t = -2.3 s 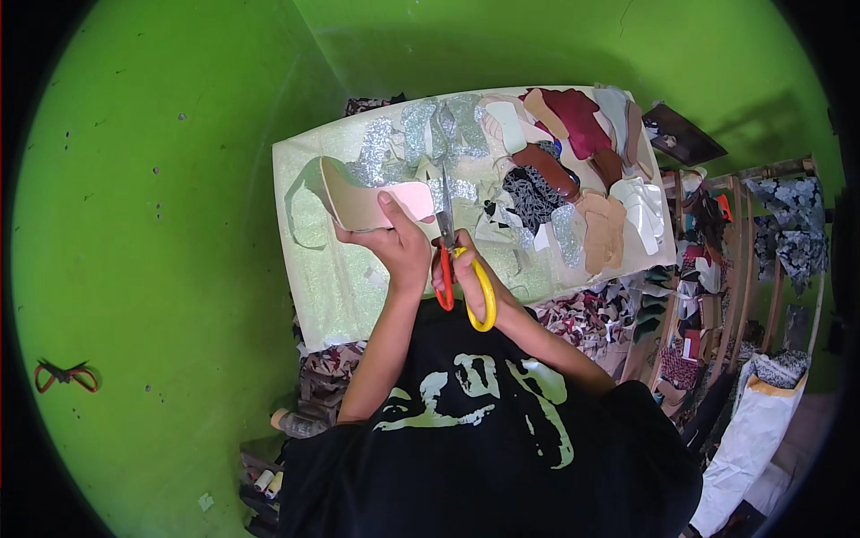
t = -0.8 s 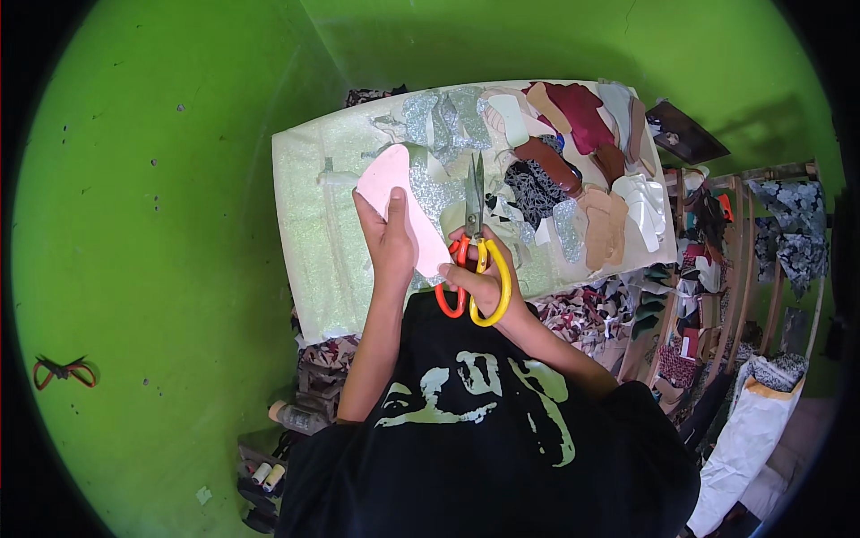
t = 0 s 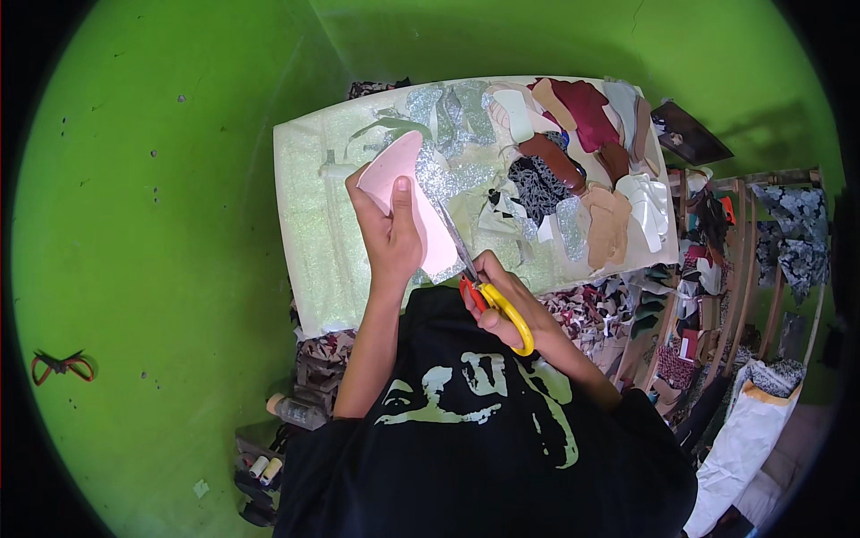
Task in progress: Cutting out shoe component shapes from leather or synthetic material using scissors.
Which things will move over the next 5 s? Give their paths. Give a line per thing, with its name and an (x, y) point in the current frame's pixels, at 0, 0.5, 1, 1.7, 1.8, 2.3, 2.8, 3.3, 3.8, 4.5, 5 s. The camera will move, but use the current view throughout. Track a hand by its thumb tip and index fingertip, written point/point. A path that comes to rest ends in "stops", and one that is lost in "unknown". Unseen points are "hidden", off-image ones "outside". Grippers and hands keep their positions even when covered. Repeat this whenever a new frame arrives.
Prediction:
scissors with red and yellow handles: (472, 274) (469, 274) (474, 271) (471, 265) (470, 261) (476, 259) (474, 257) (489, 277) (498, 270) (486, 246) (488, 241)
pink shoe pattern template: (410, 204) (407, 205) (421, 211) (432, 215) (433, 218) (445, 225) (449, 231) (454, 232) (462, 236) (448, 241) (449, 253)
silver glitter fabric piece: (421, 206) (418, 207) (431, 211) (440, 215) (442, 218) (451, 227) (454, 235) (459, 237) (466, 242) (451, 249) (450, 262)
left hand: (401, 177)/(381, 160) (398, 180)/(378, 165) (412, 185)/(387, 166) (425, 196)/(412, 178) (427, 198)/(417, 179) (438, 203)/(426, 188) (439, 209)/(430, 197) (452, 213)/(455, 206) (462, 218)/(452, 192) (449, 222)/(436, 200) (455, 230)/(438, 212)
right hand: (465, 323)/(480, 284) (462, 317)/(478, 282) (469, 305)/(482, 269) (443, 300)/(477, 256) (442, 301)/(476, 251) (449, 292)/(472, 243) (448, 289)/(473, 235) (447, 300)/(478, 237) (460, 301)/(486, 240) (485, 292)/(491, 255) (479, 288)/(493, 243)

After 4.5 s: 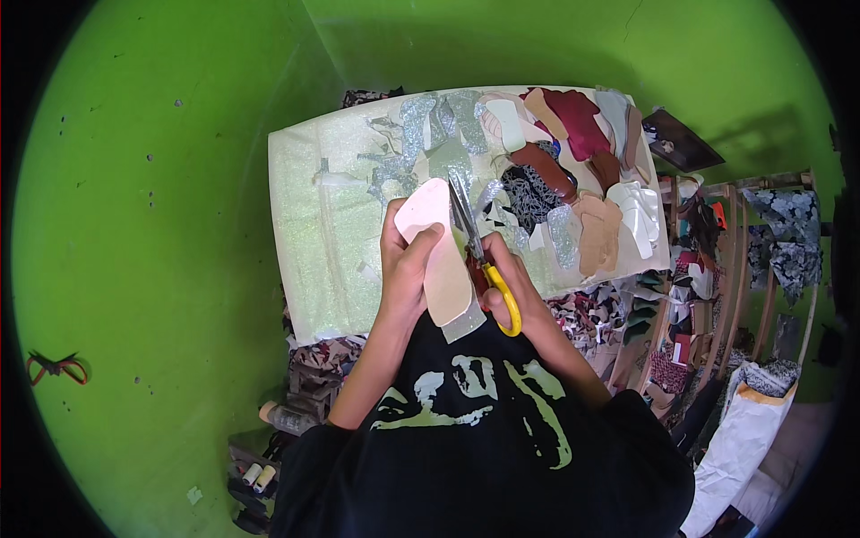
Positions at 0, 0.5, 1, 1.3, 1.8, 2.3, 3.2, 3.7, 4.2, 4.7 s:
scissors with red and yellow handles: (478, 254) (480, 249) (489, 251) (492, 255) (493, 256) (481, 251) (499, 267) (509, 279) (513, 289) (511, 297)
pink shoe pattern template: (441, 249) (442, 261) (428, 268) (426, 273) (419, 268) (433, 263) (408, 285) (403, 302) (398, 311) (389, 317)
silver glitter fabric piece: (443, 257) (443, 269) (428, 276) (426, 282) (419, 276) (435, 271) (407, 293) (400, 308) (395, 316) (386, 322)
left hand: (441, 230)/(429, 208) (448, 238)/(431, 220) (441, 245)/(426, 226) (444, 248)/(431, 229) (437, 242)/(421, 225) (443, 238)/(426, 221) (430, 265)/(428, 237) (427, 281)/(434, 255) (424, 291)/(442, 264) (414, 297)/(441, 268)
right hand: (477, 299)/(483, 263) (472, 295)/(485, 251) (474, 302)/(496, 257) (487, 306)/(499, 259) (485, 306)/(496, 262) (461, 306)/(487, 252) (493, 336)/(509, 274) (517, 363)/(519, 271) (526, 379)/(516, 273) (523, 383)/(521, 288)

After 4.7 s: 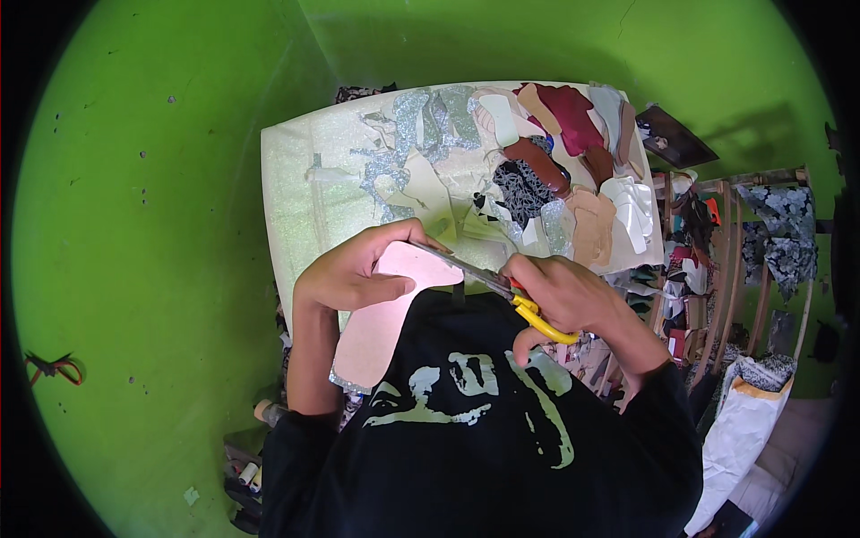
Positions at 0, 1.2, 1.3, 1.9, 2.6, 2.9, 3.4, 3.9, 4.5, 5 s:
scissors with red and yellow handles: (505, 289) (478, 253) (473, 253) (541, 171) (467, 252) (467, 257) (470, 266) (472, 267) stops
pink shoe pattern template: (383, 309) (430, 269) (428, 266) (463, 234) (376, 208) (379, 210) (381, 203) (389, 204) (399, 206) (410, 213)
silver glitter fabric piece: (380, 315) (432, 273) (429, 270) (467, 232) (375, 204) (378, 204) (381, 198) (389, 198) (399, 202) (411, 211)
left hand: (408, 289)/(435, 260) (432, 245)/(434, 220) (431, 238)/(431, 215) (428, 263)/(423, 235) (425, 228)/(387, 192) (432, 231)/(404, 201) (430, 235)/(386, 184) (435, 239)/(395, 182) (438, 250)/(403, 184) (443, 258)/(419, 191)
right hand: (519, 376)/(516, 280) (453, 313)/(462, 251) (446, 309)/(456, 254) (504, 204)/(519, 173) (449, 294)/(471, 256) (461, 307)/(470, 267) (458, 333)/(475, 269) (460, 316)/(478, 270) (469, 323)/(484, 268) (465, 336)/(485, 262)

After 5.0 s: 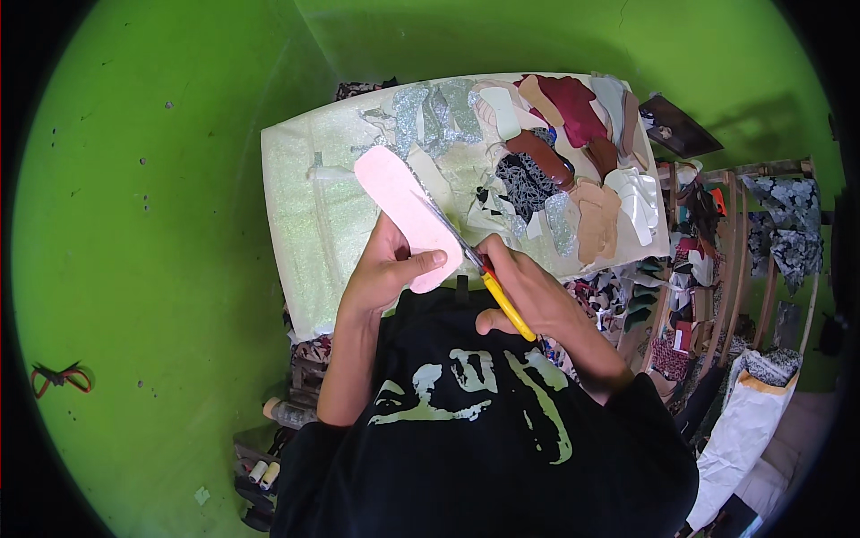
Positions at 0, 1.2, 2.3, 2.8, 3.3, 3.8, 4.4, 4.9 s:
scissors with red and yellow handles: (480, 265) (483, 258) (496, 243) (472, 275) (470, 282) (459, 289) stops
pink shoe pattern template: (410, 213) (441, 236) (432, 245) (433, 255) (428, 256) (414, 258) (415, 272) (416, 267)
silver glitter fabric piece: (411, 210) (442, 233) (434, 243) (436, 251) (431, 252) (416, 254) (415, 268) (418, 263)
left hand: (444, 257)/(419, 189) (456, 290)/(461, 226) (410, 204)/(416, 195) (402, 206)/(400, 187) (399, 209)/(397, 191) (377, 216)/(373, 200) (370, 235)/(370, 216) (381, 228)/(384, 213)
right hand: (467, 335)/(487, 260) (457, 311)/(493, 246) (465, 282)/(478, 248) (458, 361)/(476, 273) (445, 350)/(476, 276) (443, 368)/(469, 281) (428, 361)/(468, 276) (435, 365)/(470, 275)

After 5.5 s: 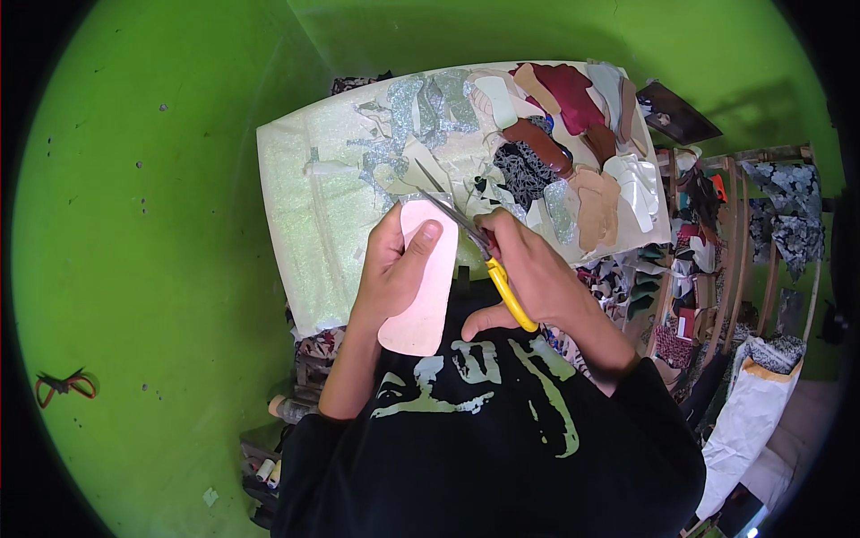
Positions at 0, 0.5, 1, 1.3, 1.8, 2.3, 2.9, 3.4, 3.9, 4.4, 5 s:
scissors with red and yellow handles: (486, 252) (496, 244) (499, 257) (501, 260) (511, 264) (518, 262) (512, 273) (514, 276) (513, 279) (514, 280) (519, 286)
pink shoe pattern template: (423, 278) (419, 277) (418, 289) (416, 291) (419, 297) (416, 297) (410, 305) (410, 307) (412, 314) (409, 316) (402, 324)
silver glitter fabric piece: (423, 273) (420, 272) (420, 284) (417, 287) (420, 293) (418, 292) (411, 302) (410, 305) (412, 312) (409, 316) (402, 324)
left hand: (436, 221)/(443, 208) (423, 217)/(433, 204) (441, 232)/(450, 221) (442, 235)/(451, 224) (446, 240)/(456, 229) (447, 247)/(455, 239) (453, 265)/(464, 264) (456, 269)/(467, 270) (458, 277)/(469, 272) (459, 278)/(468, 272) (457, 294)/(455, 295)
right hand: (462, 335)/(490, 233) (478, 338)/(495, 241) (495, 351)/(503, 243) (510, 359)/(506, 255) (515, 353)/(512, 263) (533, 360)/(517, 259) (536, 370)/(516, 271) (514, 349)/(519, 273) (549, 375)/(514, 278) (539, 382)/(515, 273) (561, 383)/(522, 281)

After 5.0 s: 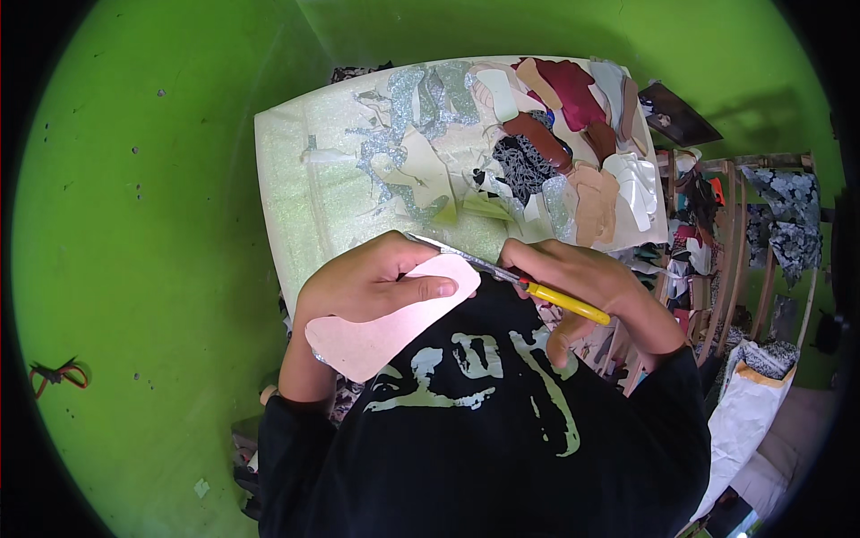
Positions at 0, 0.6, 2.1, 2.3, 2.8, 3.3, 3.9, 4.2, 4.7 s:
scissors with red and yellow handles: (516, 280) (520, 275) (452, 222) (444, 217) stops
pink shoe pattern template: (396, 316) (387, 320) (391, 213) (388, 217) (404, 225) (389, 241) (403, 222) stops
silver glitter fabric piece: (396, 316) (387, 320) (391, 211) (393, 217) (398, 232) (368, 244) (374, 230) (413, 227) (523, 225)
left hand: (453, 286)/(451, 288) (448, 296)/(450, 294) (360, 198)/(366, 194) (360, 210)/(364, 205) (362, 235)/(375, 231) (364, 238)/(372, 229) (364, 223)/(367, 215) (402, 215)/(405, 211) (516, 201)/(512, 201)
right hand: (557, 380)/(519, 275) (562, 370)/(528, 274) (453, 235)/(454, 210) (451, 245)/(450, 214) (415, 216)/(416, 207) (397, 229)/(401, 219) (384, 244)/(397, 233) (423, 254)/(427, 252) (526, 261)/(529, 260)

